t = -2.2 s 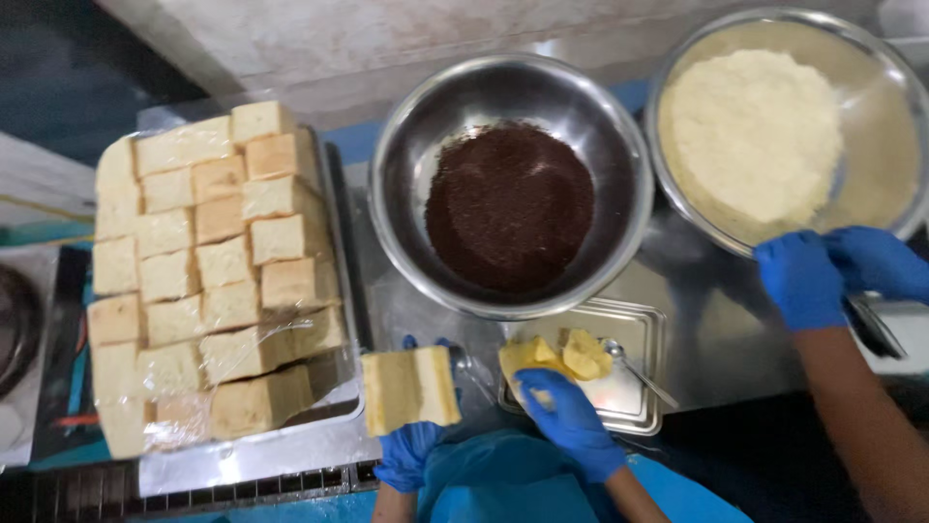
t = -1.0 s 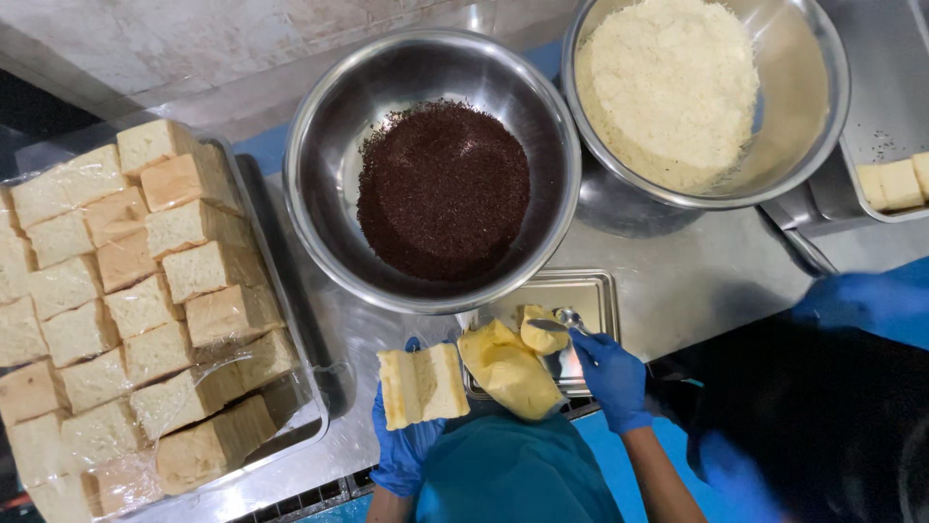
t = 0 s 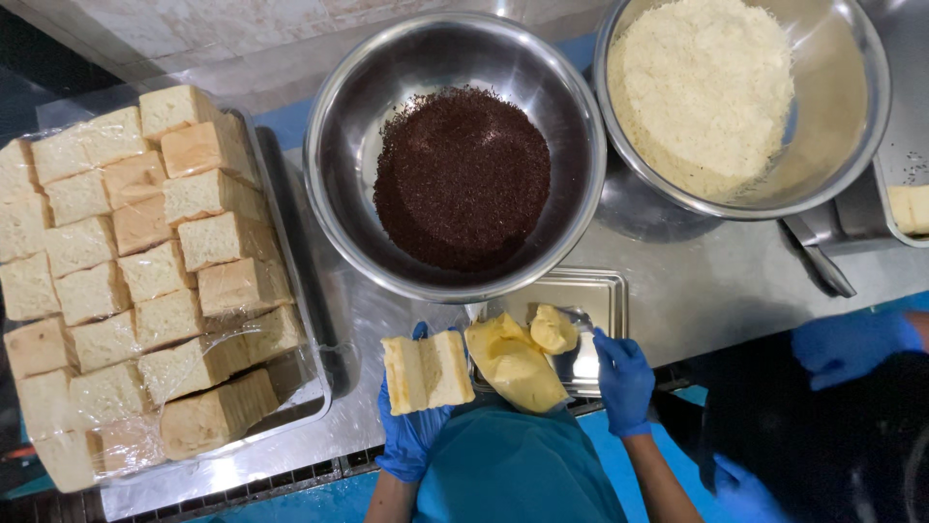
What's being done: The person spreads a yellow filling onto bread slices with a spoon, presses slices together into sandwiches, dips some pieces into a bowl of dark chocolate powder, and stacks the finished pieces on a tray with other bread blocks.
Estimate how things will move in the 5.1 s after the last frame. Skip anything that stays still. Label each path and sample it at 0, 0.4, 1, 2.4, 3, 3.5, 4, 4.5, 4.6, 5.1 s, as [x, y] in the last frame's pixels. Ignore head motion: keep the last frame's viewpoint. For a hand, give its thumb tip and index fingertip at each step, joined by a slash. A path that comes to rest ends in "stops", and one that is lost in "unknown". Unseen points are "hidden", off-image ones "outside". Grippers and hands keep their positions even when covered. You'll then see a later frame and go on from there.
split bread piece: [427, 372] [427, 371] [434, 368] [491, 367] [481, 363] [472, 356] [478, 368] [470, 367] [467, 363] [465, 358]
metal spoon: [591, 328] [578, 338] [585, 347] [551, 380] [568, 369] [502, 382] [508, 366] [518, 366] [501, 392] [498, 387]
left hand: [426, 367]/[420, 334] [409, 364]/[416, 332] [412, 362]/[423, 331] [459, 360]/[489, 342] [446, 348]/[478, 323] [427, 358]/[455, 323] [437, 361]/[464, 330] [425, 356]/[451, 317] [429, 360]/[444, 318] [419, 359]/[437, 319]
right hand: [598, 346]/[596, 333] [590, 351]/[586, 339] [593, 357]/[591, 346] [599, 379]/[567, 372] [601, 375]/[587, 361] [525, 401]/[514, 376] [550, 383]/[518, 356] [550, 387]/[529, 365] [534, 399]/[520, 381] [528, 396]/[511, 373]

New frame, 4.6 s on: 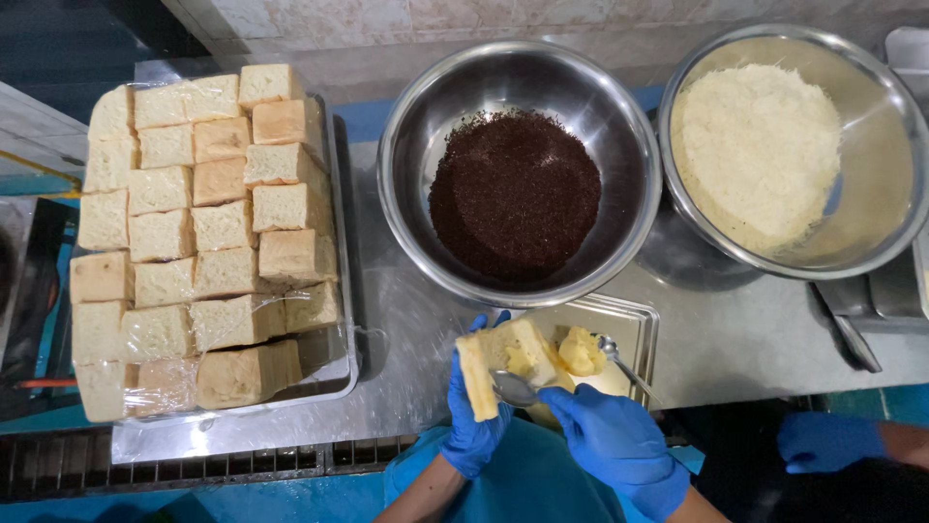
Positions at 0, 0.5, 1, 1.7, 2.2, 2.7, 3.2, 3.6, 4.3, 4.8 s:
split bread piece: [501, 365] [496, 362] [495, 365] [489, 357] [493, 365] [492, 364] [495, 360] [500, 364] [513, 376] [515, 378]
metal spoon: [536, 395] [533, 390] [531, 375] [531, 383] [542, 367] [519, 392] [535, 392] [546, 385] [561, 396] [581, 407]
left hand: [465, 354]/[483, 318] [452, 354]/[474, 319] [515, 368]/[477, 324] [459, 356]/[467, 319] [503, 362]/[484, 322] [493, 358]/[481, 321] [481, 354]/[480, 315] [506, 361]/[495, 322] [473, 349]/[507, 327] [477, 348]/[508, 328]
right hand: [563, 411]/[550, 391] [558, 406]/[543, 381] [550, 402]/[538, 377] [553, 411]/[538, 382] [550, 398]/[537, 372] [550, 410]/[535, 384] [559, 417]/[543, 392] [566, 413]/[548, 379] [585, 415]/[567, 390] [597, 428]/[593, 414]

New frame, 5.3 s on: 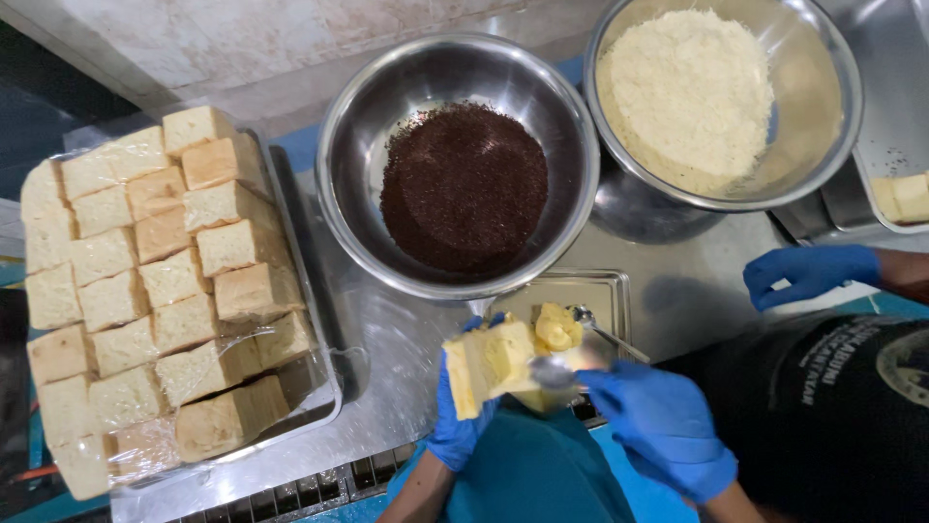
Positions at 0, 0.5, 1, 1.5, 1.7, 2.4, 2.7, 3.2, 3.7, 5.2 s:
split bread piece: [491, 366] [465, 362] [463, 362] [484, 346] [472, 340] [457, 333] [463, 334] [470, 345] [470, 337] [461, 344]
metal spoon: [573, 376] [586, 341] [590, 346] [504, 363] [504, 366] [491, 376] [512, 360] [503, 372] [498, 374] [473, 378]
left hand: [455, 350]/[478, 320] [441, 348]/[461, 314] [441, 352]/[456, 318] [512, 356]/[462, 314] [487, 353]/[449, 309] [411, 348]/[436, 293] [405, 351]/[441, 295] [491, 347]/[458, 304] [418, 338]/[453, 296] [461, 345]/[446, 301]
right hand: [602, 392]/[590, 374] [604, 367]/[595, 349] [602, 362]/[597, 356] [527, 403]/[518, 371] [534, 406]/[524, 377] [518, 410]/[516, 395] [535, 400]/[532, 377] [533, 394]/[520, 374] [530, 394]/[522, 376] [511, 401]/[496, 381]

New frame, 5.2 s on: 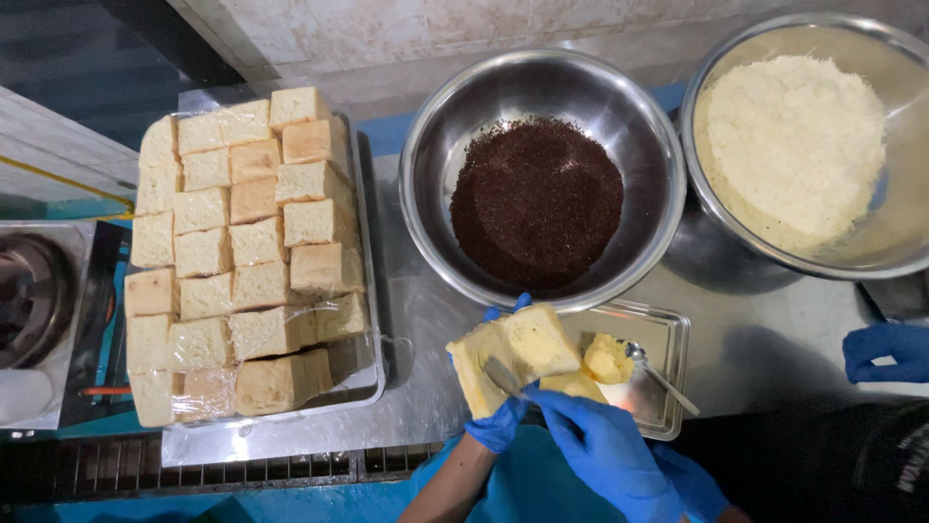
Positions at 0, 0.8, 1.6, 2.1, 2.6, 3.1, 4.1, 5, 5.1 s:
split bread piece: [512, 356] [521, 357] [537, 368] [559, 368] [638, 376] [602, 369] [530, 363] [566, 312] [566, 312]
metal spoon: [518, 392] [522, 396] [559, 420] [619, 365] [705, 434] [646, 438] [616, 438] [534, 420] [525, 419]
left hand: [514, 358]/[503, 311] [529, 361]/[509, 313] [523, 358]/[511, 314] [514, 340]/[543, 310] [565, 337]/[623, 327] [591, 381]/[602, 349] [562, 372]/[563, 329] [446, 370]/[455, 351] [381, 372]/[378, 358]
right hand: [553, 423]/[541, 400] [557, 425]/[549, 402] [587, 445]/[576, 414] [636, 417]/[638, 389] [710, 478]/[714, 455] [654, 480]/[660, 459] [542, 407]/[530, 391] [586, 357]/[584, 321] [583, 346]/[579, 310]

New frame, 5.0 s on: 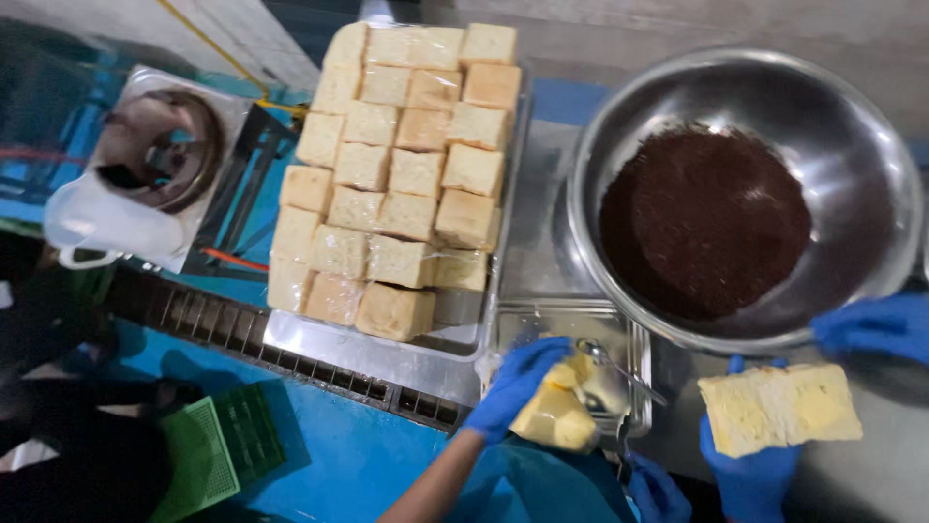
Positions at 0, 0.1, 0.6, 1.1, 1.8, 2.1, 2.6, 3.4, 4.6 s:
metal spoon: [621, 442] [613, 437] [596, 415] [579, 409] [616, 410] [613, 402] [605, 406] [545, 326] [566, 372]
split bread piece: [460, 270] [460, 270] [460, 270] [460, 270] [473, 270] [474, 270] [473, 286] [506, 371] [528, 393]
left hand: [549, 361]/[561, 344] [484, 338]/[484, 323] [408, 328]/[434, 302] [474, 347]/[477, 310] [470, 260]/[480, 231] [466, 273]/[482, 234] [477, 296]/[487, 253] [517, 379]/[508, 349] [518, 380]/[545, 359]
right hand: [701, 403]/[715, 367] [703, 391]/[714, 355] [716, 380]/[729, 336] [768, 328]/[733, 292] [788, 295]/[752, 261] [777, 290]/[740, 261] [785, 285]/[730, 253] [745, 281]/[703, 252] [523, 423]/[573, 359]

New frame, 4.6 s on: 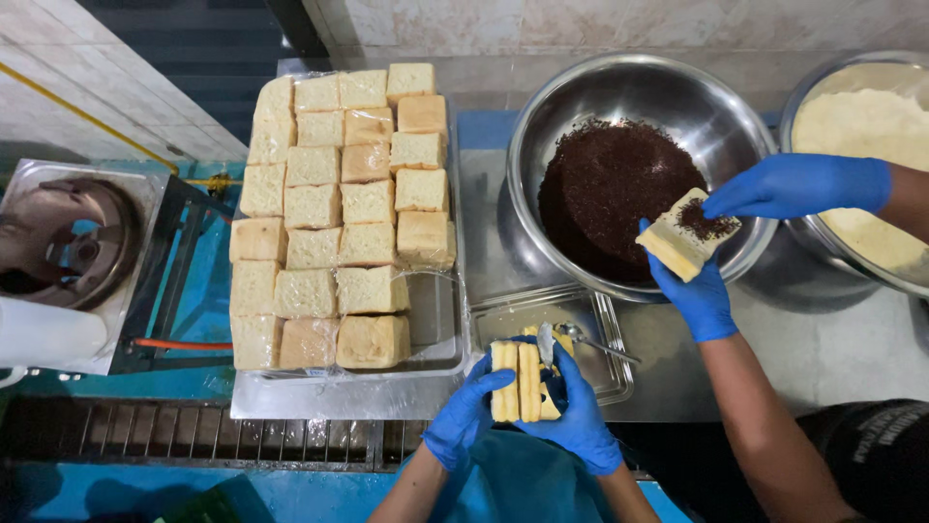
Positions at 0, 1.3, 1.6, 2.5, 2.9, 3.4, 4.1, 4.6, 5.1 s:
metal spoon: [547, 357] [606, 321] [618, 316] [577, 330] [603, 390] [567, 352] [566, 348] [569, 350] [553, 334]
split bread piece: [521, 382] [583, 320] [586, 313] [553, 308] [447, 341] [452, 364] [466, 352] [487, 341] [521, 329]
left hand: [508, 373]/[526, 350] [576, 322]/[578, 296] [562, 316]/[572, 297] [518, 287]/[525, 282] [430, 346]/[440, 335] [439, 373]/[441, 354] [454, 356]/[451, 333] [477, 348]/[477, 325] [497, 339]/[504, 321]
right hand: [521, 418]/[550, 344] [603, 359]/[615, 330] [614, 352]/[622, 327] [785, 211]/[817, 172] [605, 414]/[605, 391] [591, 377]/[577, 358] [594, 366]/[574, 351] [586, 370]/[575, 355] [584, 363]/[569, 337]

